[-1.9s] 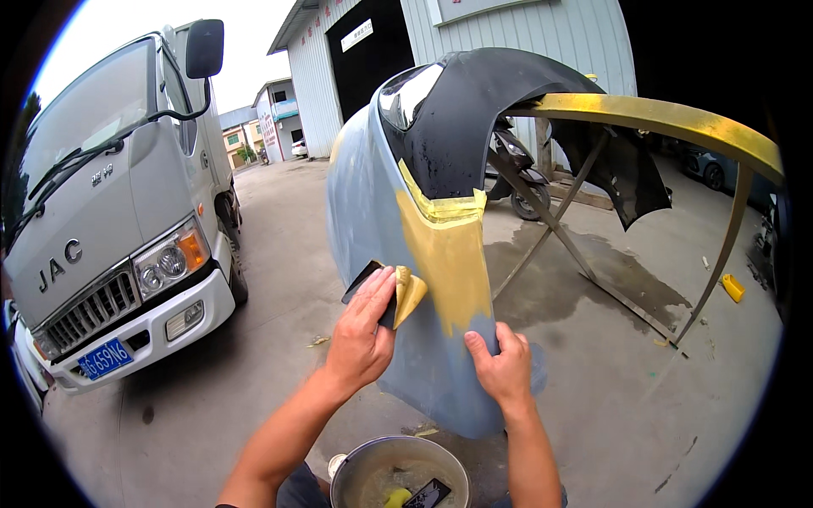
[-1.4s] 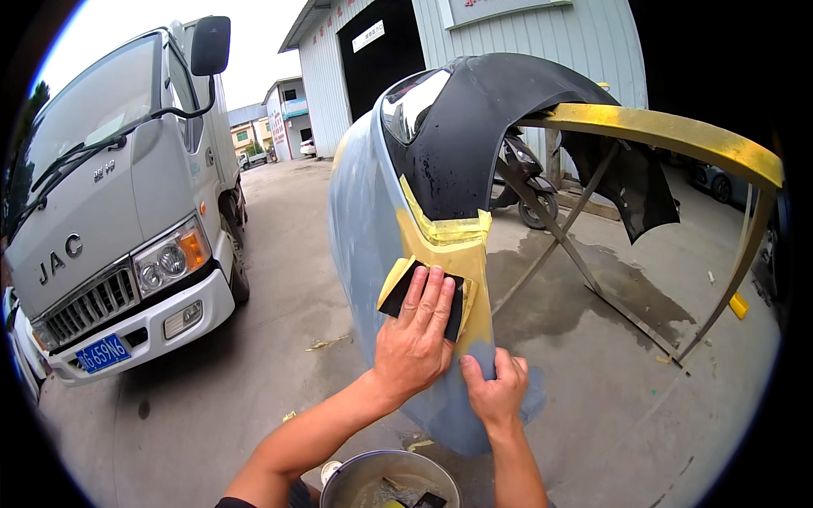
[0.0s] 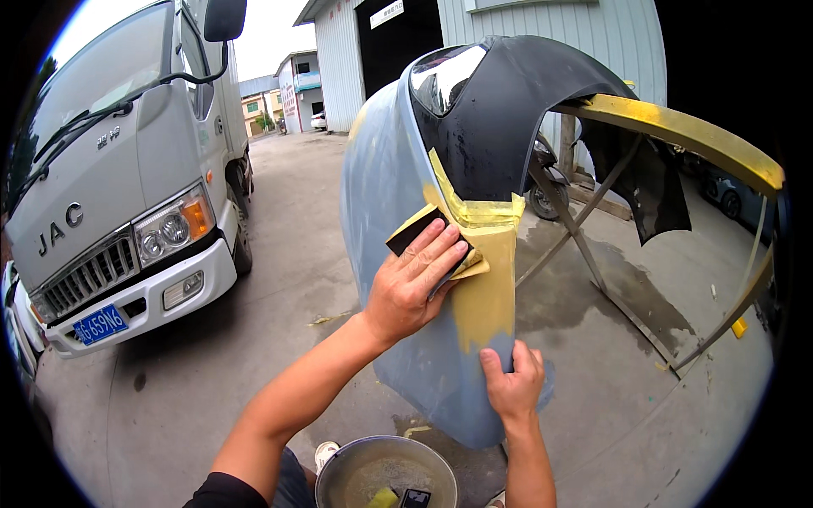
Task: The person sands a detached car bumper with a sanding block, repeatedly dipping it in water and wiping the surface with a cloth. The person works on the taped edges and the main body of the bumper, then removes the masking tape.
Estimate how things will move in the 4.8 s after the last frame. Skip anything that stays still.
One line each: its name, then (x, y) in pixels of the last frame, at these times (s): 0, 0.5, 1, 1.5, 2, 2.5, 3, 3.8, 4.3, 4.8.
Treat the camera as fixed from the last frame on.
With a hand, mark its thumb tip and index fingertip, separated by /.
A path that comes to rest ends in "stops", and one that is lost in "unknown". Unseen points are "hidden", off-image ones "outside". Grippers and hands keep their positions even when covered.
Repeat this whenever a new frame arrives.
black and yellow sandpaper pad: (437, 246) (434, 283) (442, 279) (450, 251) (453, 262) (458, 283) (436, 238) (434, 245) (429, 234) (463, 264)
left hand: (441, 271)/(459, 240) (437, 256)/(416, 232) (451, 301)/(456, 257) (463, 277)/(457, 230) (465, 279)/(457, 236) (466, 295)/(460, 250) (455, 261)/(448, 216) (439, 254)/(444, 210) (447, 261)/(451, 214) (461, 295)/(475, 251)

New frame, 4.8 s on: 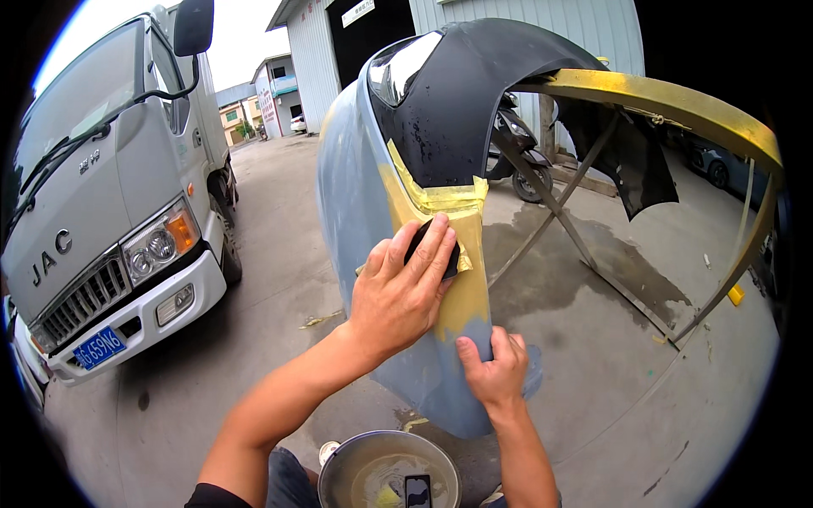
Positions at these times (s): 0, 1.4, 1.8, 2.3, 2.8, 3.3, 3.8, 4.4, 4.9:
black and yellow sandpaper pad: (432, 251) (455, 241) (452, 255) (451, 234) (397, 292) (370, 285) (427, 297) (436, 265) (451, 266)
left hand: (433, 282)/(442, 238) (449, 270)/(472, 232) (445, 283)/(471, 241) (446, 268)/(473, 224) (391, 303)/(392, 257) (368, 298)/(381, 247) (424, 314)/(444, 265) (420, 287)/(458, 237) (428, 286)/(472, 236)

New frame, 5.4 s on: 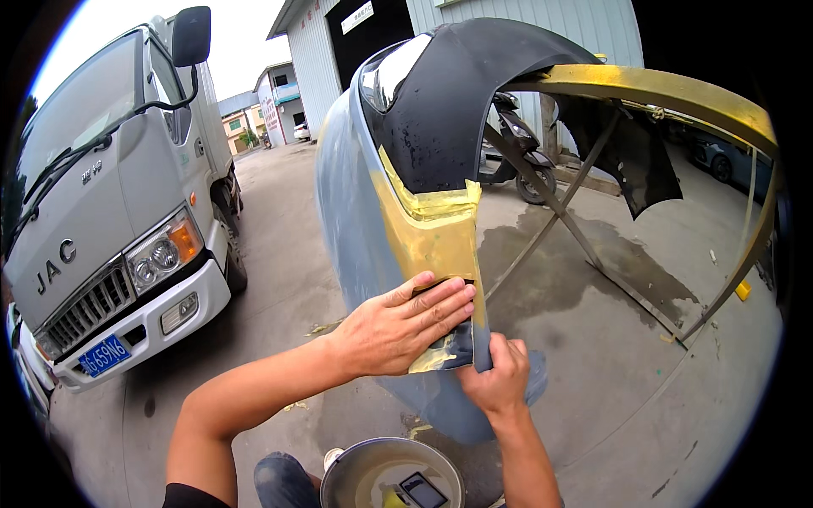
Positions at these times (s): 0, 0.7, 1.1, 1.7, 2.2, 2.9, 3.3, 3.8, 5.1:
black and yellow sandpaper pad: (441, 326) (418, 277) (435, 272) (457, 302) (466, 268) (467, 298) (463, 296) (458, 270) (461, 342)
left hand: (431, 336)/(468, 296) (401, 301)/(440, 247) (413, 293)/(454, 239) (437, 313)/(472, 269) (452, 281)/(476, 231) (447, 310)/(472, 263) (445, 301)/(473, 254) (440, 283)/(467, 232) (443, 352)/(480, 314)
right hand: (455, 349)/(480, 343) (451, 350)/(479, 348) (450, 352)/(475, 349) (452, 350)/(480, 353) (449, 349)/(478, 352) (449, 351)/(476, 353) (448, 350)/(474, 351) (449, 351)/(476, 352) (463, 370)/(475, 336)

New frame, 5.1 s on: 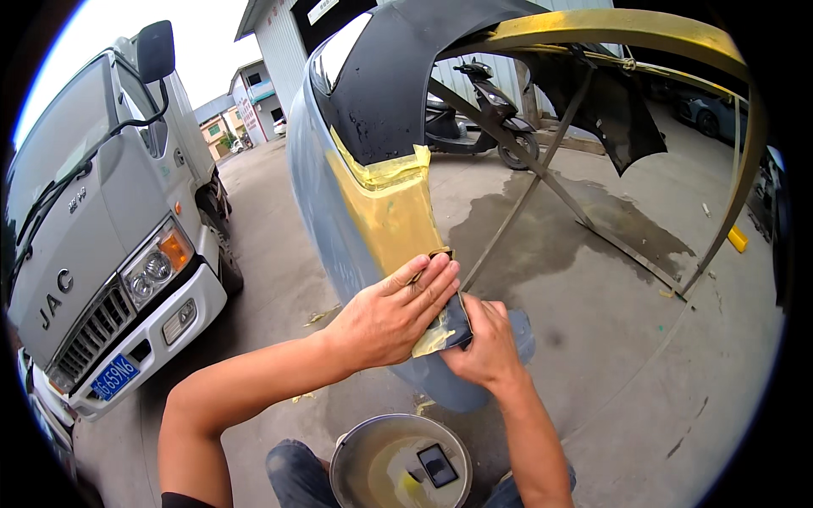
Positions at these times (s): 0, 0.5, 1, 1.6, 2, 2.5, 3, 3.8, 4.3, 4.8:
black and yellow sandpaper pad: (438, 306) (433, 240) (416, 285) (415, 317) (416, 323) (424, 348) (423, 330) (397, 324) (376, 318) (416, 268)
left hand: (422, 318)/(454, 276) (424, 268)/(449, 220) (418, 309)/(432, 253) (421, 333)/(433, 286) (441, 337)/(416, 287) (444, 354)/(431, 307) (440, 357)/(428, 306) (416, 484)/(411, 486) (362, 357)/(402, 294) (433, 319)/(439, 252)
right hand: (448, 336)/(456, 300) (450, 336)/(459, 299) (449, 336)/(459, 298) (459, 334)/(460, 293) (451, 317)/(460, 297) (477, 323)/(457, 296) (462, 318)/(459, 295) (443, 325)/(462, 310) (454, 314)/(461, 300) (457, 306)/(463, 304)

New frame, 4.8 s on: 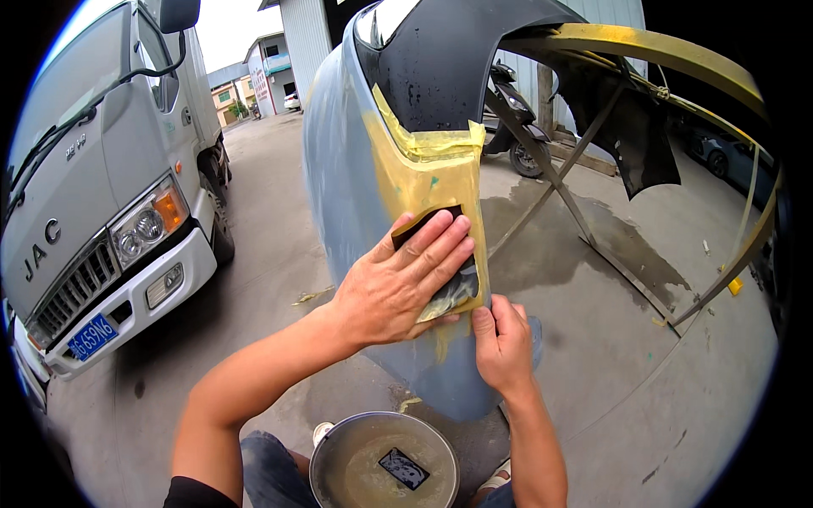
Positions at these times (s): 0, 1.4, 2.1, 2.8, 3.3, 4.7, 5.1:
black and yellow sandpaper pad: (437, 263) (429, 298) (431, 230) (431, 341) (435, 345) (376, 186) (372, 167)
left hand: (447, 320)/(467, 248) (453, 337)/(444, 268) (459, 287)/(442, 203) (451, 368)/(447, 308) (458, 368)/(453, 306) (413, 214)/(379, 147) (412, 199)/(372, 133)
right hand: (474, 308)/(478, 307) (477, 308)/(478, 307) (484, 306)/(478, 303) (500, 315)/(476, 301) (498, 318)/(475, 300) (477, 324)/(477, 302) (474, 323)/(478, 306)

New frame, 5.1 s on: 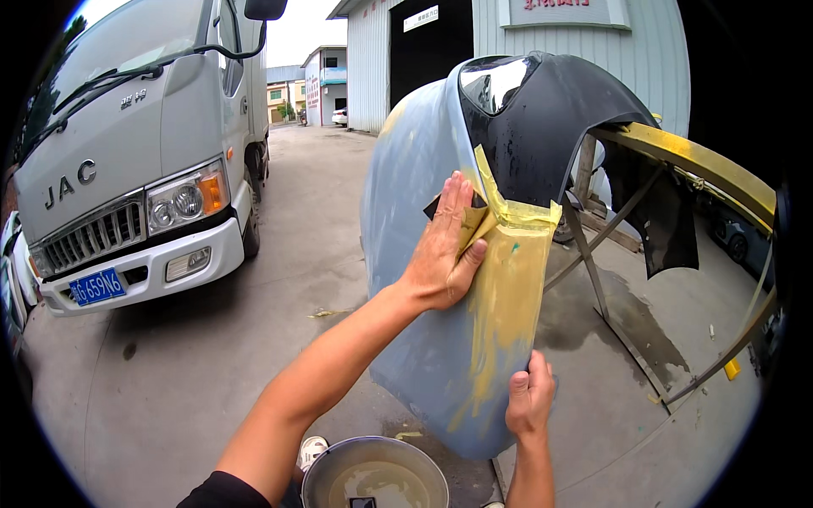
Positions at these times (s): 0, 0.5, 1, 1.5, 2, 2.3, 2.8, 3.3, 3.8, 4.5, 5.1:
black and yellow sandpaper pad: (460, 218) (453, 194) (468, 355) (500, 306) (520, 273) (515, 289) (432, 437) (428, 474) outside (462, 500) (416, 506)
yellow cloth: hidden hidden hidden hidden hidden hidden hidden hidden hidden outside (398, 487)
left hand: (489, 255)/(465, 188) (485, 222)/(456, 168) (491, 387)/(468, 320) (510, 363)/(517, 295) (524, 339)/(538, 269) (521, 343)/(538, 276) (431, 472)/(455, 435) (419, 504)/(436, 489) outside outside (414, 465)/(416, 474)
right hand: (517, 370)/(514, 356) (515, 371)/(512, 355) (531, 376)/(514, 351) (536, 381)/(513, 354) (539, 377)/(514, 366) (535, 377)/(513, 367) (536, 375)/(536, 350) (431, 453)/(419, 453) (534, 499)/(520, 495) (470, 481)/(456, 486) (422, 482)/(412, 484)

